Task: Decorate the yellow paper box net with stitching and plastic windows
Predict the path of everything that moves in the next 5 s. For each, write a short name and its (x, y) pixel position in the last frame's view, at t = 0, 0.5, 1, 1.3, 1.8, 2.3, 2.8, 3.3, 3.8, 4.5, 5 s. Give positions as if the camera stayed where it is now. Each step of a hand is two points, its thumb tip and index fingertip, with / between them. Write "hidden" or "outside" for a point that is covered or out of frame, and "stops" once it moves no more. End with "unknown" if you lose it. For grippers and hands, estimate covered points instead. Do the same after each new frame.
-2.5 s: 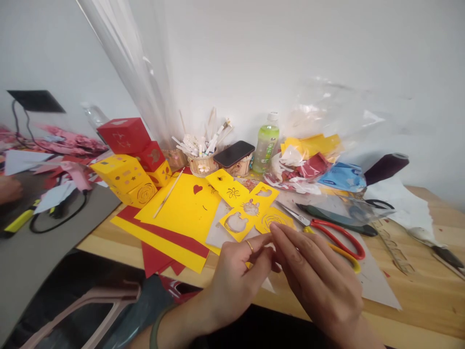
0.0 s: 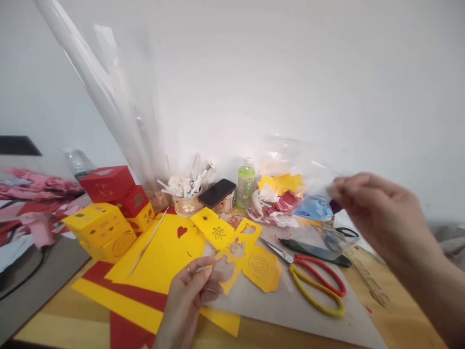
small clear plastic square: (222, 266) (215, 266) (209, 267) (216, 270) (217, 264) (221, 272) stops
right hand: (339, 184)/(345, 195) (290, 153)/(292, 157) (311, 143)/(305, 147) (252, 246)/(242, 227) (240, 285)/(225, 259) (235, 275)/(219, 260) (234, 275)/(217, 265) (233, 274)/(215, 264) (230, 270)/(213, 266) (230, 264)/(220, 253) (246, 257)/(240, 259)

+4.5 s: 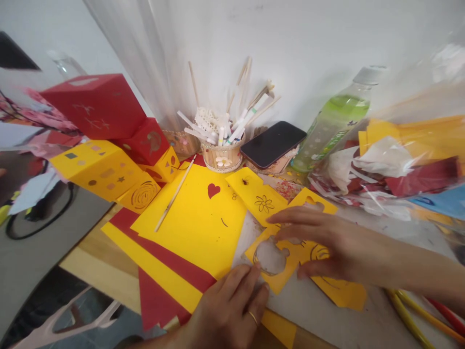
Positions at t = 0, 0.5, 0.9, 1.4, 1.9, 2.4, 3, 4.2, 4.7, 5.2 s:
yellow paper box net with cutouts: (286, 225) (286, 225) (286, 225) (286, 225) (286, 225) (288, 233) (291, 233) (349, 200) (324, 160) (344, 174)
scissors with red and yellow handles: (391, 289) (391, 289) (391, 289) (391, 289) (391, 289) (391, 289) (391, 289) (404, 282) (412, 303) outside
small clear plastic square: (270, 259) (270, 259) (270, 259) (270, 259) (270, 259) (273, 269) (280, 281) (358, 294) (335, 231) (340, 236)
left hand: (260, 301)/(263, 287) (259, 302)/(264, 288) (260, 304)/(265, 290) (265, 318)/(270, 308) (260, 255)/(270, 249) (266, 251)/(265, 245) (306, 282)/(303, 266) unknown
right hand: (295, 269)/(275, 243) (328, 267)/(309, 261) (329, 277)/(310, 264) (311, 279)/(295, 263) (309, 272)/(296, 253) (309, 275)/(294, 253) (312, 277)/(306, 255) outside/(422, 305) outside/(455, 305) outside

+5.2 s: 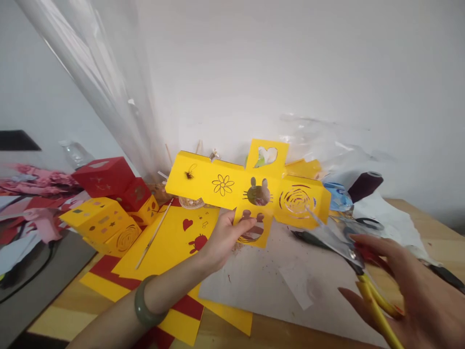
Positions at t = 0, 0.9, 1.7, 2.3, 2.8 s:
yellow paper box net with cutouts: (258, 194) (277, 214) (276, 215) (278, 218) (279, 221)
scissors with red and yellow handles: (357, 262) (330, 262) (330, 265) stops
small clear plastic square: (252, 227) (266, 252) (266, 252) (268, 256) (269, 257)
left hand: (259, 217)/(258, 218) (275, 242)/(275, 242) (277, 240)/(275, 246) (279, 243)/(277, 248) (281, 247)/(276, 251)
right hand: (343, 275)/(351, 245) (327, 275)/(335, 248) (326, 279)/(332, 250) (328, 275)/(335, 251) (325, 278)/(335, 254)

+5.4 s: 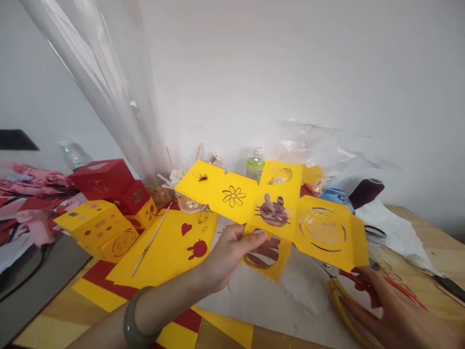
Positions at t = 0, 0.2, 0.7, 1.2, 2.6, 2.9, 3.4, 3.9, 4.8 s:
yellow paper box net with cutouts: (273, 212) (276, 213) (282, 220) (281, 222) (269, 219) (275, 227) (248, 215) (231, 227) (248, 273)
small clear plastic square: (264, 253) (266, 254) (274, 268) (278, 269) (264, 259) (271, 271) (240, 247) (219, 260) (221, 288)
small clear plastic square: (309, 294) (309, 294) (309, 294) (309, 294) (309, 294) (309, 294) (309, 294) (309, 294) (252, 263)
left hand: (271, 232)/(279, 240) (266, 231)/(272, 233) (271, 235)/(286, 244) (268, 241)/(271, 239) (262, 232)/(262, 234) (271, 243)/(270, 234) (242, 223)/(240, 213) (224, 234)/(220, 229) (224, 258)/(222, 225)

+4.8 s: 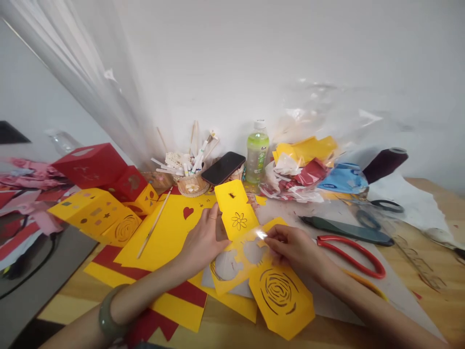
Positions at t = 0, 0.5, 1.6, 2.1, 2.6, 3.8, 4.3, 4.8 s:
scissors with red and yellow handles: (318, 243) (318, 243) (318, 243) (318, 243) (318, 243) (350, 249) (374, 277) (425, 334)
small clear plastic square: (256, 243) (250, 242) (252, 246) (257, 247) (259, 247) (302, 273) (311, 286) (315, 293)
left hand: (227, 239)/(223, 208) (228, 240)/(239, 226) (235, 267)/(243, 258) (246, 257)/(243, 259) (254, 261)/(249, 237) (292, 254)/(277, 236) (314, 277)/(300, 251) (321, 290)/(304, 261)
right hand: (264, 239)/(267, 246) (268, 240)/(266, 248) (275, 240)/(267, 244) (280, 232)/(272, 223) (392, 85)/(381, 80) (372, 277)/(375, 277) unknown

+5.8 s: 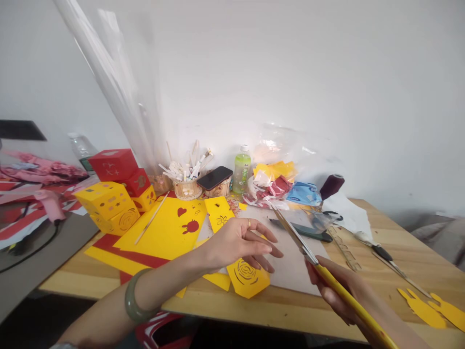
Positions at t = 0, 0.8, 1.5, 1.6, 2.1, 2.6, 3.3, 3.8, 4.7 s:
scissors with red and yellow handles: (314, 262) (295, 245) stops
small clear plastic square: (275, 242) (233, 236) (229, 235) (229, 236) (230, 238) stops
left hand: (277, 249)/(273, 242) (232, 230)/(237, 222) (215, 240)/(218, 242) (213, 240)/(218, 244) (211, 240)/(219, 240) (217, 250)/(224, 243) (217, 249)/(224, 244) (219, 243)/(222, 244) (219, 243)/(223, 244)
right hand: (309, 285)/(319, 293) (289, 244)/(291, 241) (238, 231)/(239, 238) (238, 233)/(240, 240) (241, 236)/(242, 243) (241, 238)/(244, 236) (245, 243)/(250, 246) (245, 246)/(250, 250) (246, 242)/(247, 247)

